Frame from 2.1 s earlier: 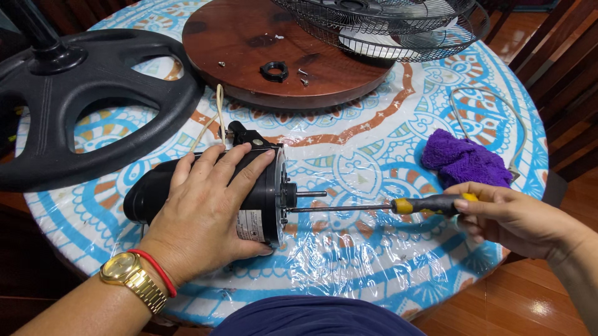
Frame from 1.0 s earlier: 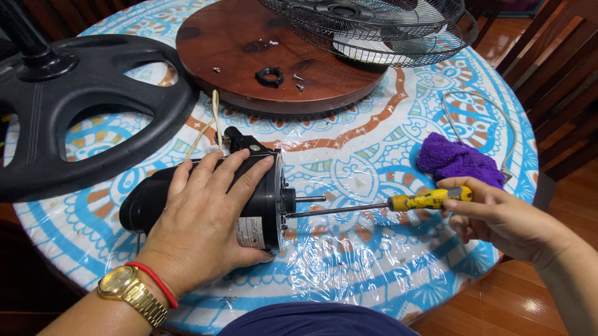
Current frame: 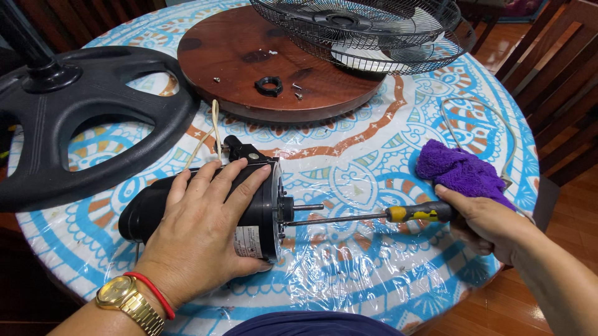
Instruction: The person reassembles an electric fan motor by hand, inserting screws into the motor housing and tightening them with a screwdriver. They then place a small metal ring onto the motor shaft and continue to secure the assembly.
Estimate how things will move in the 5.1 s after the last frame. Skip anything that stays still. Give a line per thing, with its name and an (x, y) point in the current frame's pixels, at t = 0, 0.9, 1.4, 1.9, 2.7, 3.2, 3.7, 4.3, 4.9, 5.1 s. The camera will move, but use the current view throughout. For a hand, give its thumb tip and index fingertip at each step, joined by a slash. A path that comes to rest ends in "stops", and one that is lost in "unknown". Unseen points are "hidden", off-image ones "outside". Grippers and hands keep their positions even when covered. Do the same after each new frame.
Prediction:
yellow and black screwdriver: (387, 215) (382, 204) (385, 207) (386, 215) (379, 202) (380, 208) (382, 209) (380, 210) (383, 208) (384, 198)
right hand: (444, 192)/(450, 227) (447, 193)/(437, 198) (442, 184)/(438, 201) (439, 193)/(447, 232) (447, 191)/(433, 195) (443, 195)/(436, 201) (441, 187)/(440, 217) (440, 192)/(437, 218) (443, 188)/(439, 216) (447, 181)/(438, 195)

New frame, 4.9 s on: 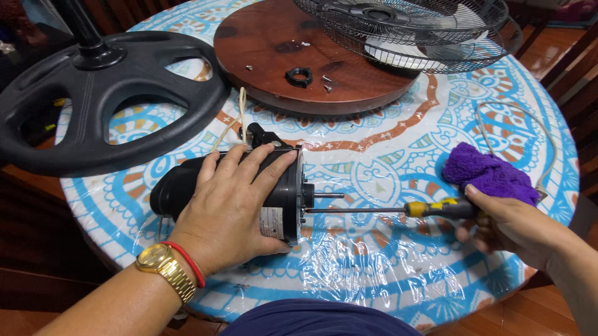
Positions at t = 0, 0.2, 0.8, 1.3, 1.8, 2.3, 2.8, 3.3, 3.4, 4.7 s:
right hand: (473, 193)/(465, 223) (478, 186)/(466, 201) (464, 194)/(462, 215) (468, 190)/(458, 198) (469, 193)/(457, 198) (464, 193)/(455, 209) (457, 185)/(451, 210) (463, 185)/(463, 204) (460, 182)/(461, 202) (428, 218)/(442, 202)

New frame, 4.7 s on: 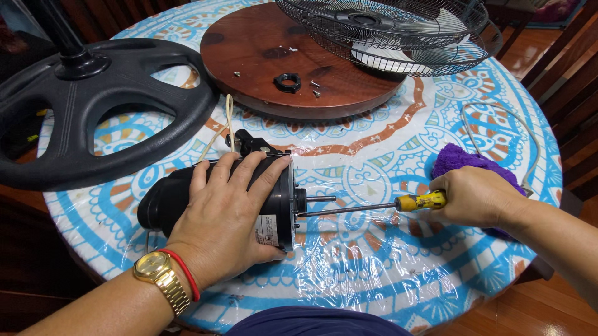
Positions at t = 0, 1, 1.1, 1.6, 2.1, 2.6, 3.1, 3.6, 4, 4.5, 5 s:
black fan motor: (229, 200) (231, 202) (230, 202) (233, 198) (228, 201) (228, 202) (232, 199) (232, 197) (233, 196) (229, 197) (277, 146)
yellow and black screwdriver: (396, 203) (398, 206) (397, 206) (408, 198) (397, 197) (392, 184) stops
small silver screw: (316, 93) (316, 93) (316, 93) (316, 93) (316, 93) (316, 93) hidden hidden hidden hidden (302, 41)
left hand: (283, 260)/(284, 156) (287, 263)/(286, 158) (287, 263)/(287, 158) (284, 256)/(286, 159) (288, 256)/(280, 153) (285, 257)/(280, 151) (289, 255)/(277, 147) (287, 253)/(289, 149) (287, 253)/(289, 147) (286, 252)/(285, 135) (315, 187)/(236, 111)
right hand: (421, 220)/(434, 203) (415, 220)/(429, 211) (419, 224)/(432, 216) (429, 214)/(439, 199) (414, 215)/(437, 213) (343, 112)/(343, 101) (326, 103)/(314, 97) (335, 107)/(318, 100) (334, 106)/(323, 98) (331, 171)/(327, 162) (306, 36)/outside

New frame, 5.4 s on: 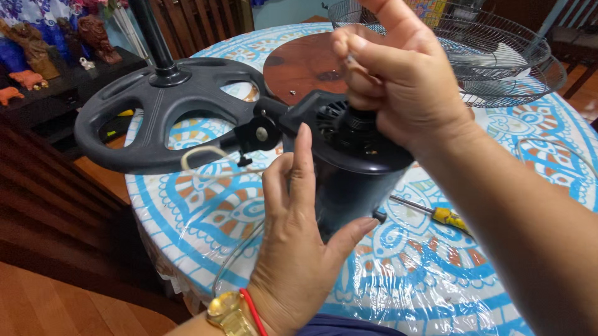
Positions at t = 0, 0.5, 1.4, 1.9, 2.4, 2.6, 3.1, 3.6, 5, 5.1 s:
black fan motor: (348, 168) (342, 186) (350, 196) (353, 195) (352, 198) (355, 194) (361, 190) (363, 189) stops
small silver screw: (350, 59) (395, 92) (400, 200) (388, 206) (384, 212) (389, 204) (395, 197) (398, 195) stops
left hand: (368, 225)/(301, 131) (356, 263)/(322, 120) (372, 269)/(333, 129) (375, 268)/(334, 124) (371, 273)/(331, 128) (376, 268)/(334, 122) (378, 263)/(343, 118) (382, 262)/(346, 116) stops
right hand: (351, 44)/outside (401, 77)/(391, 1) (406, 212)/(422, 192) (396, 224)/(391, 214) (389, 227)/(388, 203) (398, 218)/(393, 194) (400, 212)/(407, 196) (407, 210)/(411, 194) stops

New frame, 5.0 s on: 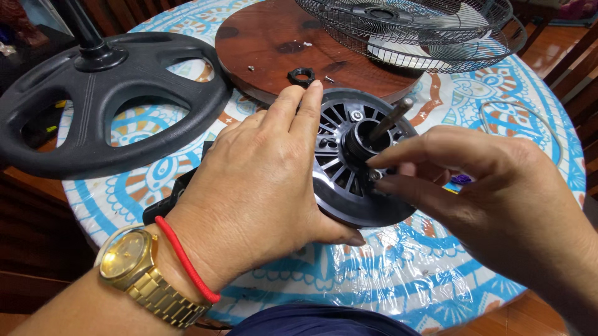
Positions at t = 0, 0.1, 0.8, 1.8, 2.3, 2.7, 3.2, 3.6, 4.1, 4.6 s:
black fan motor: (335, 166) (334, 166) (332, 164) (330, 155) (331, 149) (331, 153) (327, 150) (324, 151) (335, 153) (285, 169)
yellow and black screwdriver: (430, 194) (430, 194) (430, 194) (430, 194) (430, 194) (430, 194) (430, 194) (411, 185) (454, 109) (462, 139)
small silver screw: (375, 175) (374, 175) (370, 175) (364, 162) (360, 153) (359, 156) (355, 153) (351, 155) (360, 158) (312, 161)
left hand: (356, 248)/(307, 83) (356, 247)/(308, 83) (355, 246)/(306, 81) (353, 231)/(301, 73) (349, 226)/(292, 72) (348, 229)/(289, 74) (344, 227)/(284, 72) (338, 229)/(281, 75) (334, 233)/(306, 70) (273, 216)/(283, 93)
right hand: (383, 190)/(382, 169) (384, 187)/(382, 170) (384, 184)/(372, 169) (381, 172)/(377, 158) (460, 118)/(460, 126) (481, 77)/(487, 70) (415, 116)/(427, 90) (449, 210)/(441, 184) (546, 104)/(530, 110) unknown

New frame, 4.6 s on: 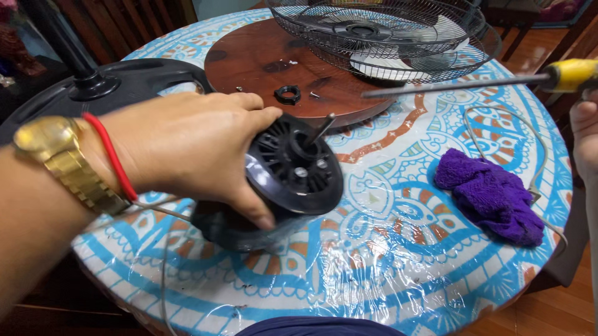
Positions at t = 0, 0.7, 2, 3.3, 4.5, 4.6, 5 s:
black fan motor: (276, 182) (249, 216) (250, 197) stops
yellow and black screwdriver: (442, 144) (455, 181) (437, 191) (429, 188) (427, 184) (426, 181) (421, 173)
left hand: (265, 228)/(271, 109) (292, 234)/(290, 176) (317, 207)/(309, 166) (318, 211)/(307, 170) stops

